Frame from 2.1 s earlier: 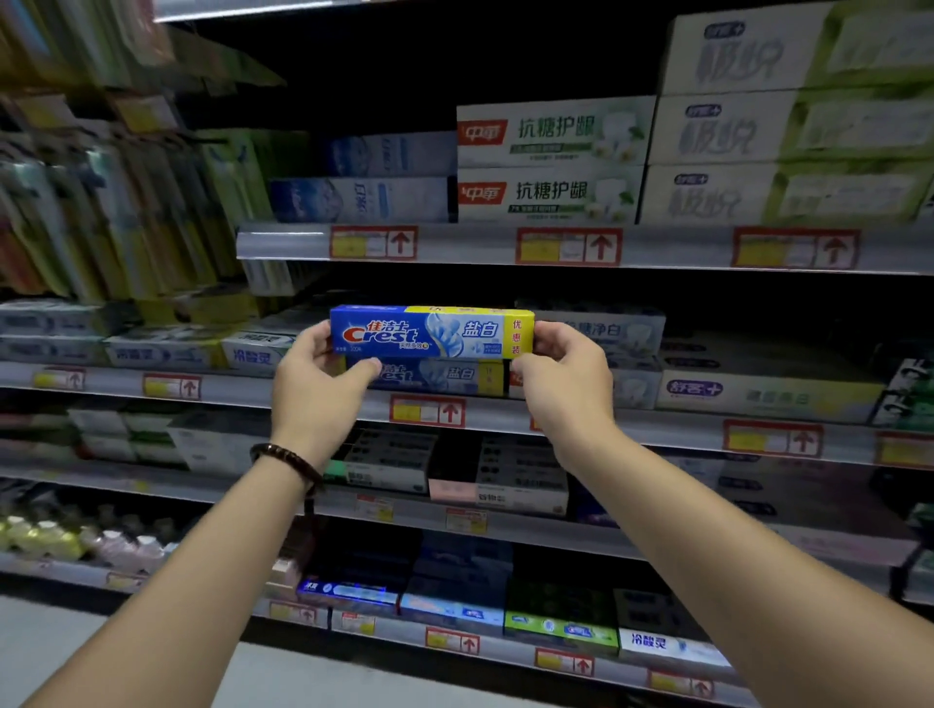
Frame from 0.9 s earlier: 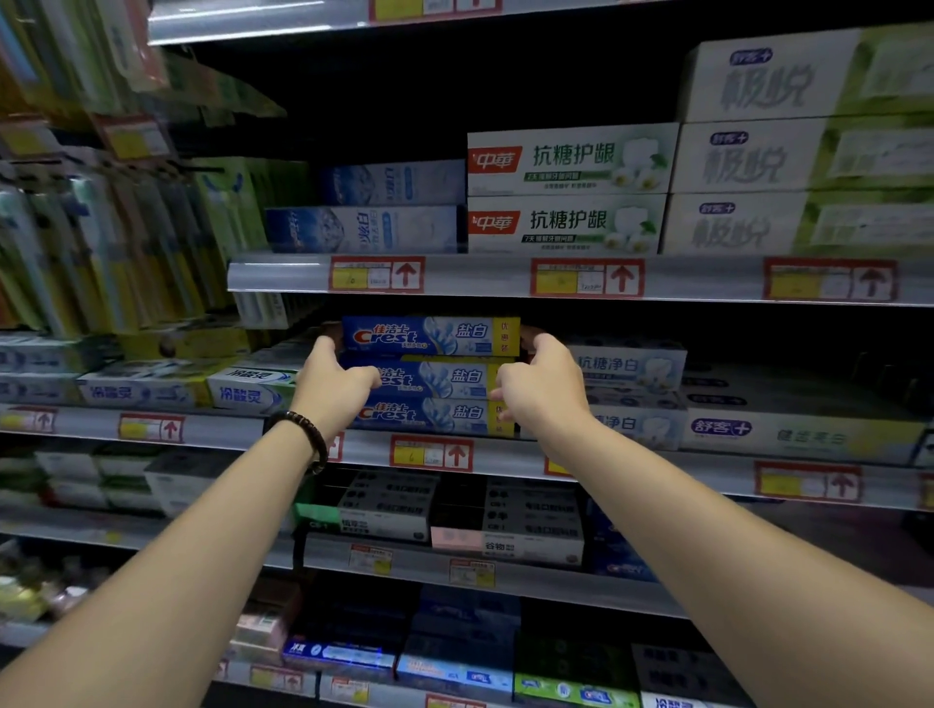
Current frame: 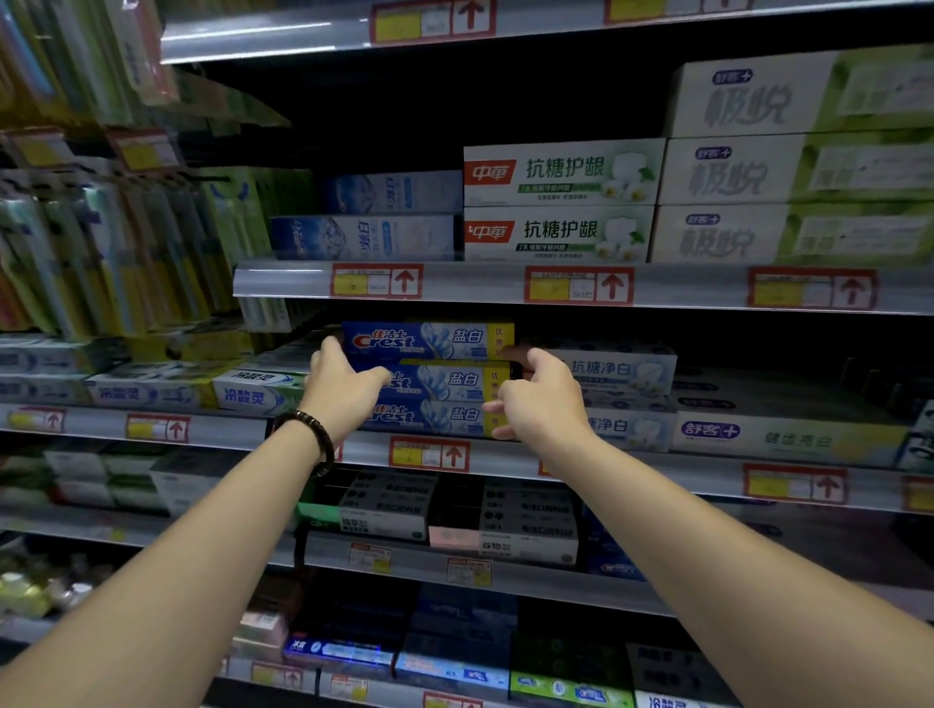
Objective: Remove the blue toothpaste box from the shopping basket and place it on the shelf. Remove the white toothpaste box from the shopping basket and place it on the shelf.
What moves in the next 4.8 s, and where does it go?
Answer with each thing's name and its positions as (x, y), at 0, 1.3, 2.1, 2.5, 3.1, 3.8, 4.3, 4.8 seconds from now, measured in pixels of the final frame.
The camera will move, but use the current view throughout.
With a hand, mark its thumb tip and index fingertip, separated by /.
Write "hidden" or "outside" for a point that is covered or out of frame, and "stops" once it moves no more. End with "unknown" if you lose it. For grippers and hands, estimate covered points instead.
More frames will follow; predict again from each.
left hand: (391, 370)/(360, 358) (504, 413)/(453, 362) (759, 611)/(658, 497) outside/(790, 669) outside outside outside outside
right hand: (515, 390)/(536, 342) (568, 434)/(588, 380) (849, 614)/(825, 522) outside outside outside outside outside

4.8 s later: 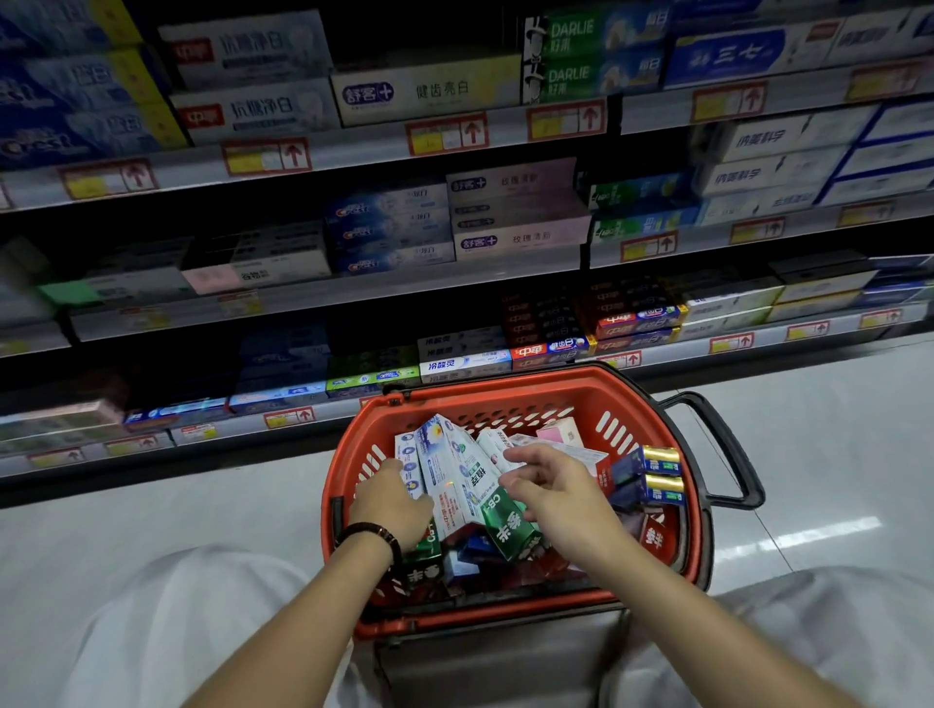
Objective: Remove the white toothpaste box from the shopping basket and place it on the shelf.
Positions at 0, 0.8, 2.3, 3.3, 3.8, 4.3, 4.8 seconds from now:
white Zhonghua toothpaste box: (413, 474) (401, 448) (476, 435) (400, 331) (327, 218) (246, 94) (228, 42)
left hand: (425, 492)/(402, 460) (359, 447)/(358, 443) (380, 436)/(390, 436) (285, 350)/(298, 331) (226, 258)/(220, 218) (164, 130)/(138, 84) (174, 74)/(128, 30)
right hand: (508, 480)/(504, 456) (509, 486)/(503, 467) (547, 442)/(552, 450) (496, 333)/(489, 332) (425, 213)/(417, 195) (336, 96)/(328, 62) (296, 62)/(302, 25)

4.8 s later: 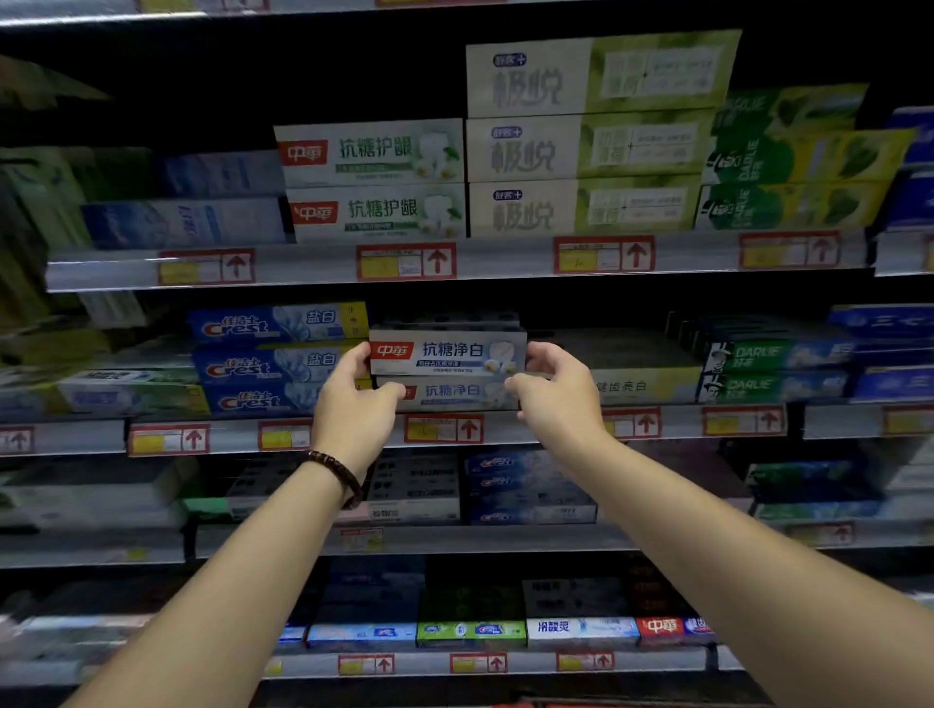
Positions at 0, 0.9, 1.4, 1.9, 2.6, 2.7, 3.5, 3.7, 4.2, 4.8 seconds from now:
left hand: (397, 377)/(366, 338) (419, 377)/(374, 345) (419, 379)/(385, 345) (431, 396)/(398, 359) (471, 471)/(437, 422) (477, 485)/(446, 435) (556, 692)/(512, 610) outside/(529, 668) outside outside
right hand: (507, 378)/(515, 346) (498, 379)/(527, 338) (514, 391)/(533, 348) (516, 402)/(526, 351) (561, 481)/(563, 436) (570, 499)/(570, 451) outside/(669, 653) outside outside outside

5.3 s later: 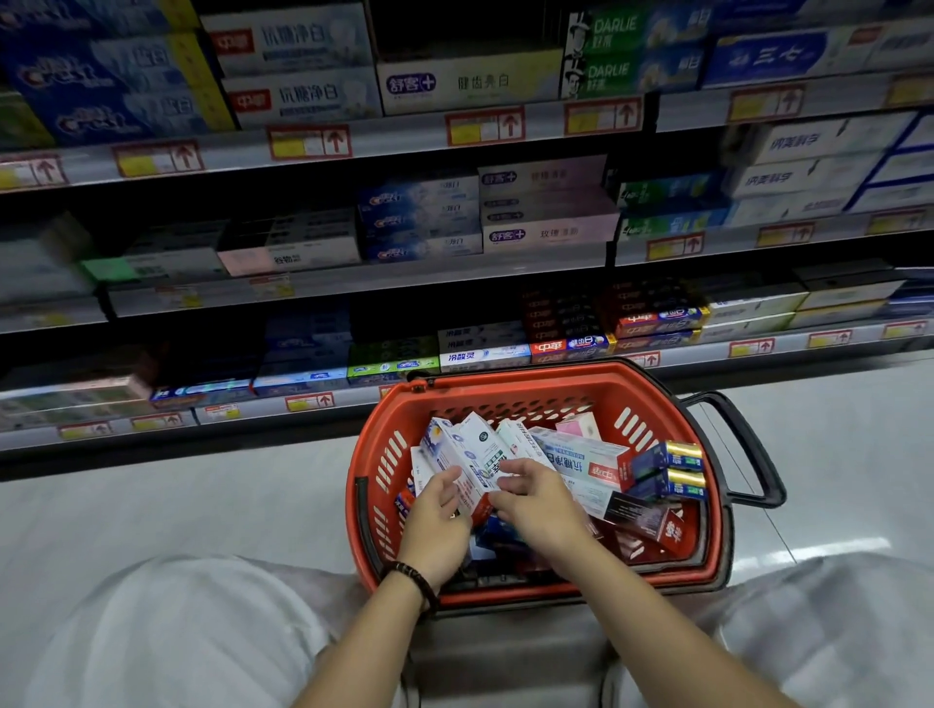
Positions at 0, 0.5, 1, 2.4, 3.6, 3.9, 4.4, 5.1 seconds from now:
white Zhonghua toothpaste box: (451, 467) (450, 468) (447, 472) (506, 462) (463, 425) (460, 403) (449, 358) (396, 224)
left hand: (465, 520)/(460, 470) (486, 522)/(456, 473) (459, 488)/(436, 476) (450, 483)/(472, 459) (401, 451)/(389, 432) (392, 420)/(388, 409) (364, 381)/(368, 372) (308, 269)/(305, 248)
right hand: (486, 494)/(494, 469) (476, 504)/(477, 481) (475, 489)/(470, 479) (564, 425)/(577, 401) (539, 436)/(540, 428) (538, 418)/(537, 416) (541, 375)/(538, 379) (511, 253)/(507, 253)

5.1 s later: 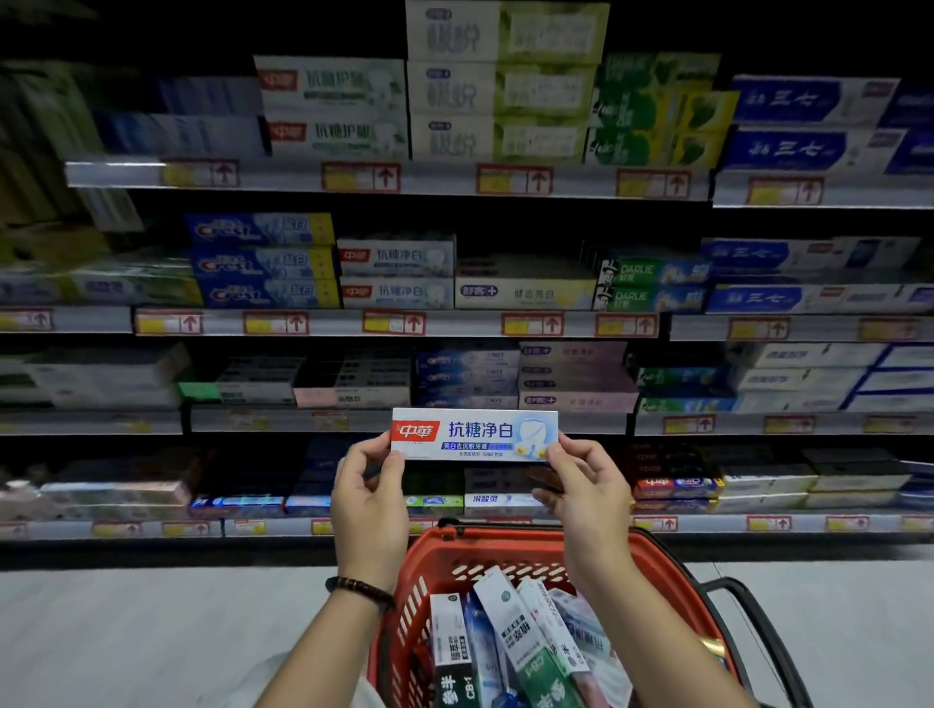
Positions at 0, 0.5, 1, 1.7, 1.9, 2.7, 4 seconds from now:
white Zhonghua toothpaste box: (474, 435) (450, 365) (423, 292) (398, 226) (399, 220) stops
left hand: (394, 449)/(397, 435) (382, 384)/(376, 364) (372, 326)/(348, 291) (363, 254)/(333, 219) (361, 249)/(332, 216) (368, 254)/(346, 248) (384, 280)/(364, 264)
right hand: (554, 450)/(551, 449) (529, 377)/(527, 367) (494, 302)/(494, 286) (451, 250)/(467, 220) (454, 254)/(475, 217) (439, 250)/(448, 230) (465, 298)/(476, 267)

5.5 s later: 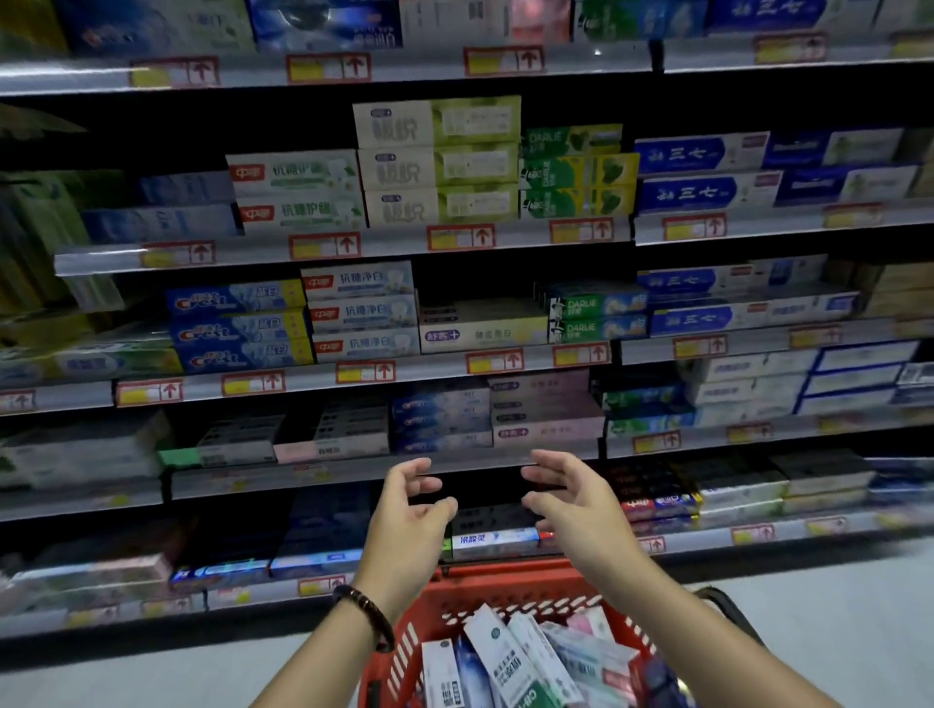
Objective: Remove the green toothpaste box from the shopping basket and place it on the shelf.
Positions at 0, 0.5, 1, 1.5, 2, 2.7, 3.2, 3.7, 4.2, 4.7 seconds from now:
green and white toothpaste box: (514, 672) (514, 672) (514, 672) (514, 672) (514, 672) (521, 680) (511, 671) (496, 677) (476, 674) (478, 683)
left hand: (447, 494)/(431, 462) (512, 570)/(498, 535) (535, 635)/(522, 599) (543, 671)/(532, 636) outside/(517, 680) outside outside/(521, 696) outside (464, 707)/outside outside/(451, 660)
right hand: (530, 491)/(530, 452) (614, 579)/(609, 543) (620, 630)/(619, 615) (616, 673)/(612, 654) outside/(572, 697) outside outside/(523, 680) outside/(507, 666) outside/(531, 671) outside/(532, 678)

